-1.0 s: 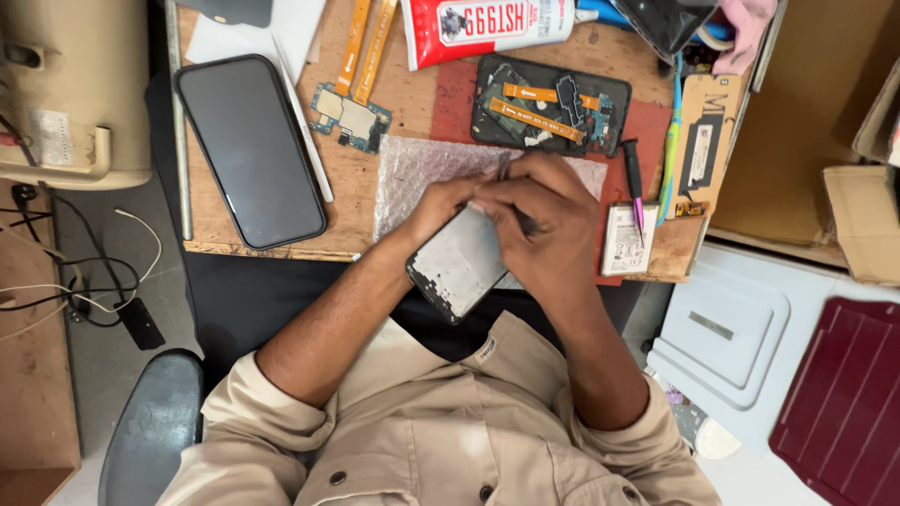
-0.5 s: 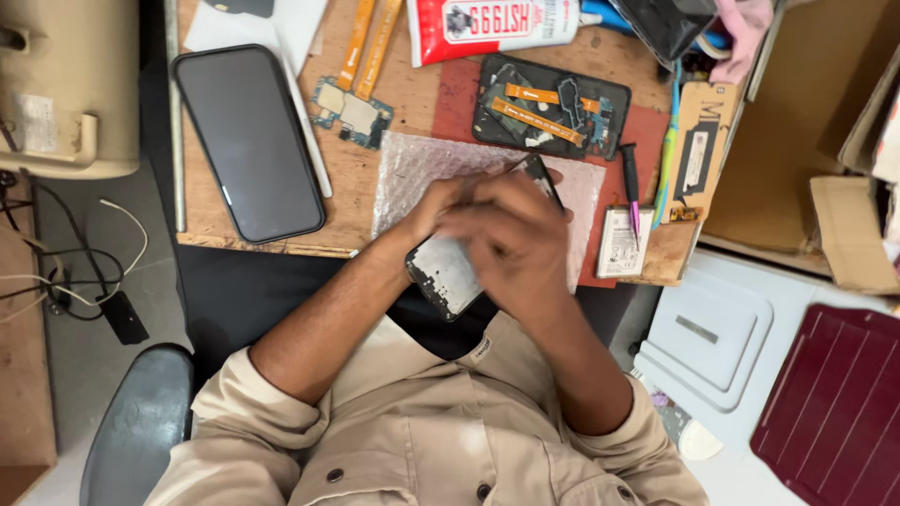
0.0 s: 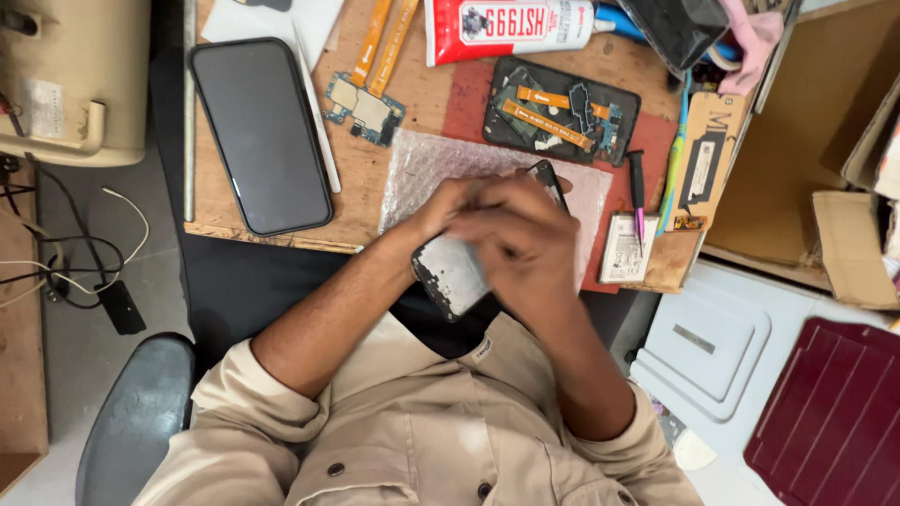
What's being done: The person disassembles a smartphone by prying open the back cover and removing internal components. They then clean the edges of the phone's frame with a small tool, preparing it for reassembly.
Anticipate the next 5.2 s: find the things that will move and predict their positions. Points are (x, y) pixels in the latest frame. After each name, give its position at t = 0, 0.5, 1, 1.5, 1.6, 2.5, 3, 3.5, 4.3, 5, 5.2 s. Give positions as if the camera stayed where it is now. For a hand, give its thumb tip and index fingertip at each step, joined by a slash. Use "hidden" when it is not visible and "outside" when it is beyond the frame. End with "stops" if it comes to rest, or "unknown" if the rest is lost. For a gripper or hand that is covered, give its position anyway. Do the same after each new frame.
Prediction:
small thin scraping tool: (476, 208) (472, 209) (506, 205) (471, 213) (471, 214) hidden hidden hidden (461, 226) (471, 221) (473, 223)
left hand: (496, 183)/(524, 189) (488, 182)/(516, 192) (496, 169)/(538, 182) (502, 171)/(546, 185) (501, 172)/(543, 184) (507, 171)/(556, 188) (507, 170)/(556, 184) (502, 174)/(546, 186) (499, 170)/(542, 180) (504, 172)/(551, 183) (504, 172)/(551, 184)
right hand: (467, 225)/(458, 214) (480, 211)/(476, 196) (521, 204)/(517, 179) (474, 221)/(479, 206) (479, 218)/(480, 203) (485, 241)/(465, 231) (486, 228)/(472, 219) (484, 230)/(489, 217) (466, 229)/(474, 215) (478, 224)/(481, 220) (480, 223)/(481, 221)

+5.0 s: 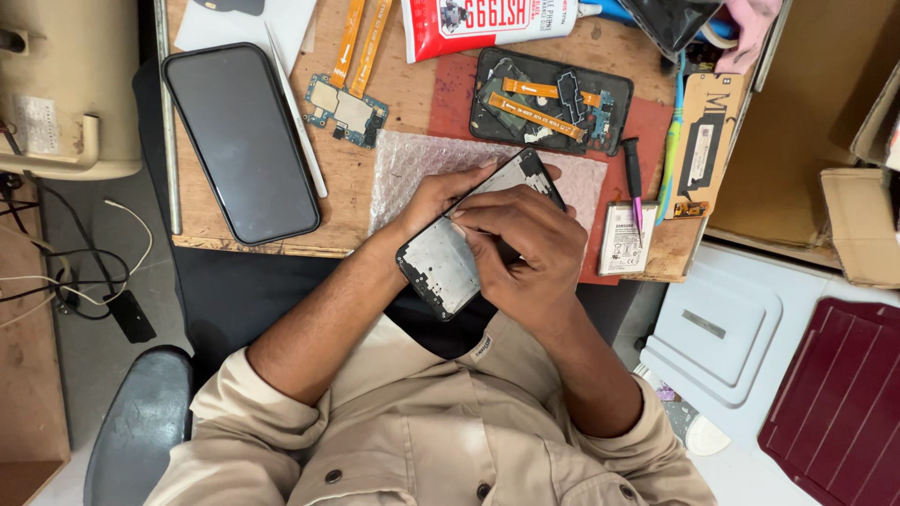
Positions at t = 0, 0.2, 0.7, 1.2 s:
right hand: (464, 222)/(465, 218) (466, 220)/(465, 218) (480, 229)/(462, 223) (484, 227)/(458, 221)

